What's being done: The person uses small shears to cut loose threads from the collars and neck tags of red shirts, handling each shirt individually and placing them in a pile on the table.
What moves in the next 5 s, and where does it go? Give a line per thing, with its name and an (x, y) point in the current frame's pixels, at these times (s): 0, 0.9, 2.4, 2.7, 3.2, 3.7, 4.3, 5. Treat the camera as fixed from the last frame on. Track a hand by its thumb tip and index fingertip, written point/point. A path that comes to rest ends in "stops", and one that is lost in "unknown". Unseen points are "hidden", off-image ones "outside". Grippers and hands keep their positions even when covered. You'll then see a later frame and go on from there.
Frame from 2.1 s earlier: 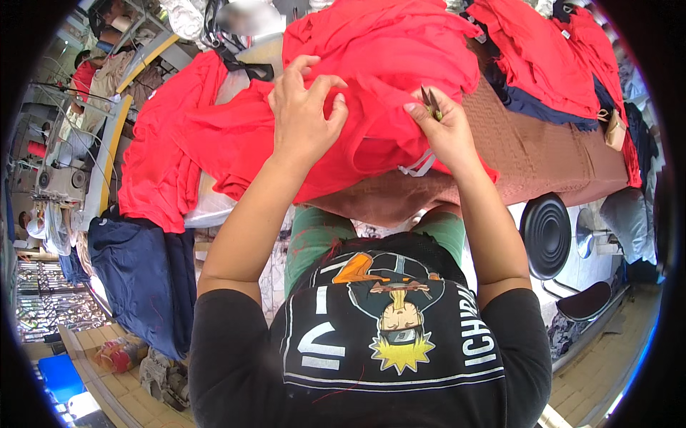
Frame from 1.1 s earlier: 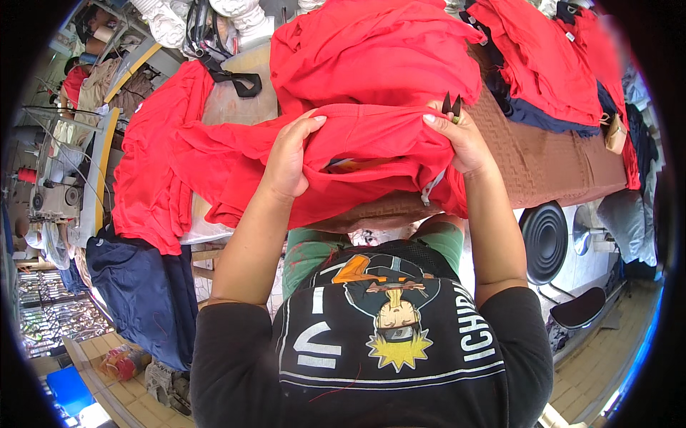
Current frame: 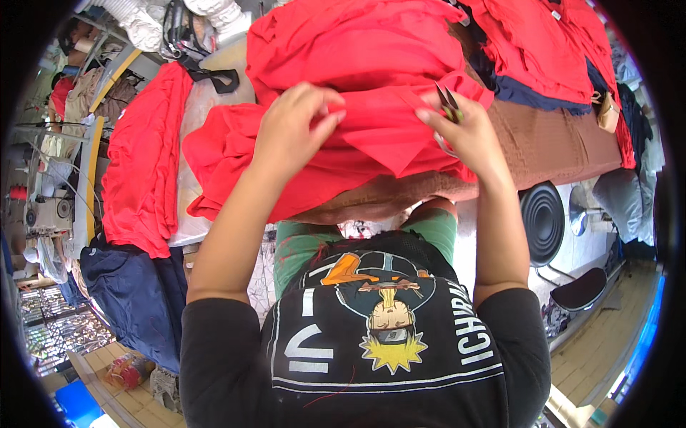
small thread shears: (449, 105) (436, 176) (436, 174) (438, 163) (436, 166) (436, 173) (430, 174) (418, 170)
red shirt: (332, 148) (341, 152) (352, 146) (354, 142) (340, 149) (336, 150) (331, 150) (343, 148)
left hand: (338, 123)/(336, 107) (349, 238)/(347, 233) (402, 184)/(406, 170) (400, 173)/(398, 167) (400, 165)/(400, 167) (401, 165)/(402, 166) (401, 167)/(397, 161) (401, 191)/(403, 163)
right hand: (419, 113)/(421, 108) (414, 185)/(413, 177) (416, 180)/(416, 181) (419, 168)/(418, 158) (427, 172)/(426, 160) (427, 177)/(426, 170) (423, 178)/(423, 167) (407, 179)/(407, 184)

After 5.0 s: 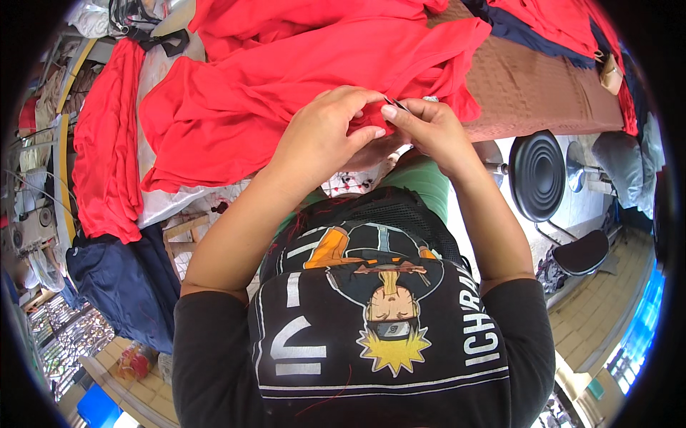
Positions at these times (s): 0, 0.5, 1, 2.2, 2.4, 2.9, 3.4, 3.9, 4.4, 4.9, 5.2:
small thread shears: (397, 106) (452, 168) (410, 122) (406, 118) (408, 124) (420, 111) (434, 99) (403, 130) (390, 137) (367, 141) (385, 136)
red shirt: (300, 86) (299, 70) (297, 84) (301, 82) (300, 84) (299, 82) (298, 79) (293, 88) (290, 97) (289, 100) (283, 98)
left hand: (377, 132)/(377, 97) (337, 112)/(338, 87) (349, 135)/(347, 122) (359, 115)/(364, 104) (363, 120)/(367, 108) (365, 112)/(366, 104) (328, 157)/(327, 157) (335, 132)/(333, 117) (328, 157)/(329, 149) (335, 161)/(337, 151) (326, 178)/(317, 173)
right hand: (383, 117)/(385, 123) (416, 177)/(423, 170) (381, 131)/(383, 131) (379, 125)/(377, 117) (379, 126)/(380, 117) (400, 121)/(410, 105) (414, 112)/(427, 95) (381, 138)/(389, 133) (378, 148)/(390, 124) (369, 152)/(379, 137) (375, 141)/(388, 130)

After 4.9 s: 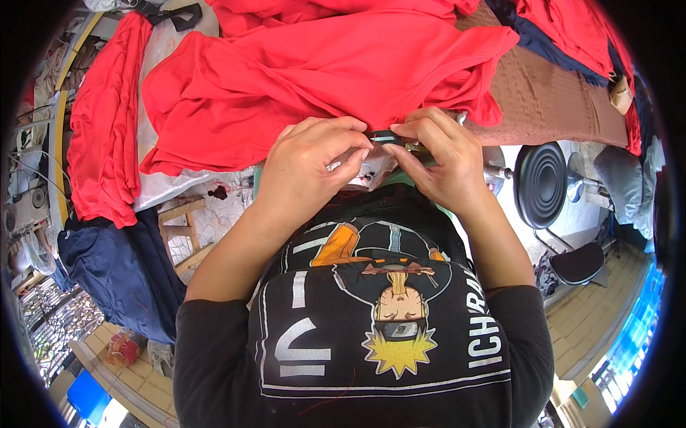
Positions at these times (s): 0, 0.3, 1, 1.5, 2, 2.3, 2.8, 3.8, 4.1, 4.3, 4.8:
small thread shears: (392, 137) (411, 133) (443, 77) (463, 38) (418, 106) (414, 87) (438, 85) (511, 55) hidden (607, 54) (523, 106)
red shirt: (313, 86) (310, 82) (310, 82) (314, 63) (305, 69) (282, 72) (289, 70) (317, 60) stops
left hand: (356, 155)/(359, 144) (353, 174)/(341, 166) (403, 166)/(380, 106) (366, 113)/(386, 93) (348, 100)/(366, 85) (370, 102)/(367, 75) (353, 92)/(357, 86) (381, 112)/(374, 102) unknown
right hand: (393, 148)/(405, 134) (400, 138)/(415, 128) (515, 300)/(503, 289) (422, 55)/(423, 52) (388, 103)/(377, 84) (384, 93)/(386, 75) (416, 99)/(429, 69) (500, 61)/(514, 45) unknown

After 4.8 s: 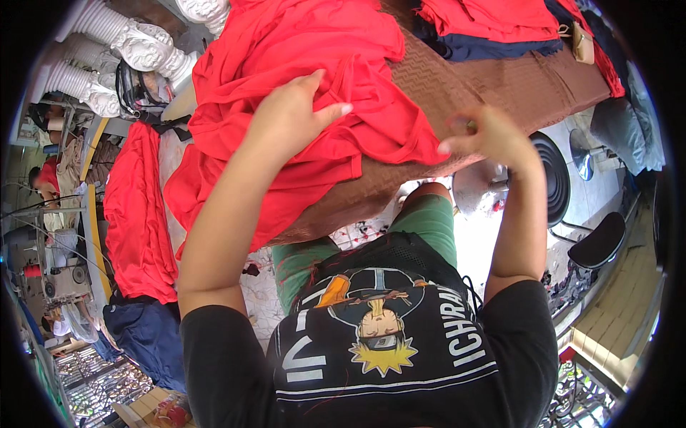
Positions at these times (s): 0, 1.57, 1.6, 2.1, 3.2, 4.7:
small thread shears: (469, 126) (412, 98) (412, 98) (416, 97) (423, 87) (425, 90)
red shirt: (322, 134) (267, 145) (265, 146) (268, 156) (275, 165) (269, 159)
left hand: (337, 104)/(315, 77) (254, 210)/(239, 195) (280, 225)/(264, 207) (246, 287)/(243, 279) (329, 305)/(321, 277) (303, 262)/(302, 253)
right hand: (446, 142)/(455, 128) (395, 105)/(399, 89) (395, 106)/(399, 89) (399, 98)/(400, 86) (409, 89)/(410, 81) (410, 89)/(413, 85)

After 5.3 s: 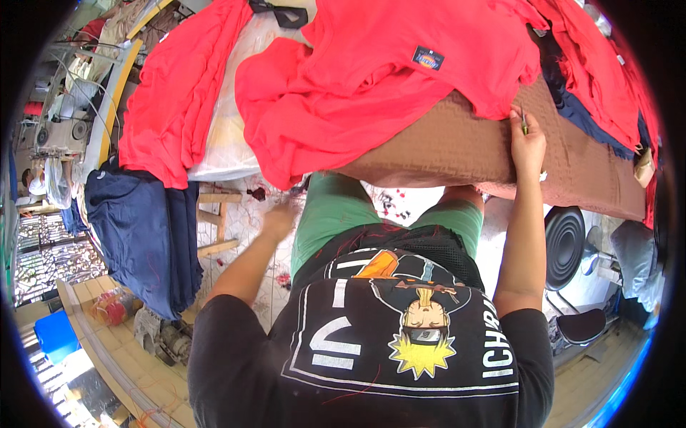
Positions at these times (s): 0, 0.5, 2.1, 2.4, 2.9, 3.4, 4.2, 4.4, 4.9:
small thread shears: (524, 121) (513, 118) hidden (569, 110) hidden hidden hidden hidden (534, 111)
red shirt: (381, 77) (382, 76) (421, 1) (408, 76) (425, 62) (293, 51) (177, 83) stops
left hand: (288, 218)/(285, 207) (308, 86)/(298, 77) unknown
right hand: (514, 112)/(515, 108) (497, 107)/(504, 108) unknown

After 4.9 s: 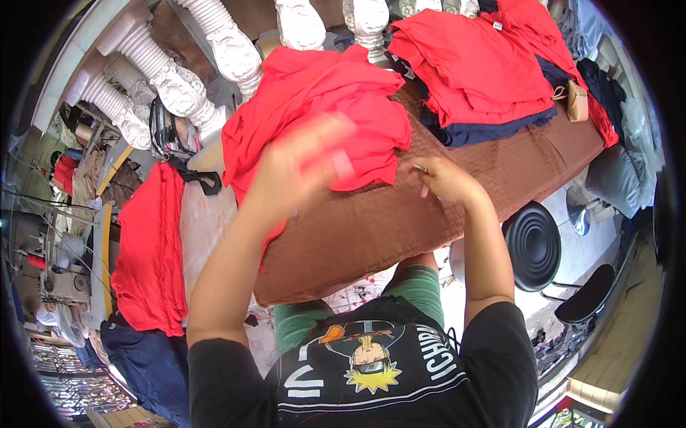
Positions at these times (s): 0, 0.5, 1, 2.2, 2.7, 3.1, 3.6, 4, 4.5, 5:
small thread shears: (420, 168) (453, 153) (433, 164) hidden hidden hidden (532, 161) (527, 165) (395, 249) (473, 195)
red shirt: (316, 102) (307, 166) (329, 192) (358, 146) (281, 183) (281, 51) (343, 215) (344, 207) (328, 221) (340, 212)
left hand: (350, 171)/(344, 131) (306, 260)/(302, 239) (270, 234)/(258, 229) (359, 206)/(352, 153) (78, 193)/(82, 154) unknown
right hand: (425, 178)/(405, 172) (438, 155)/(429, 148) (410, 165)/(408, 159) outside unknown

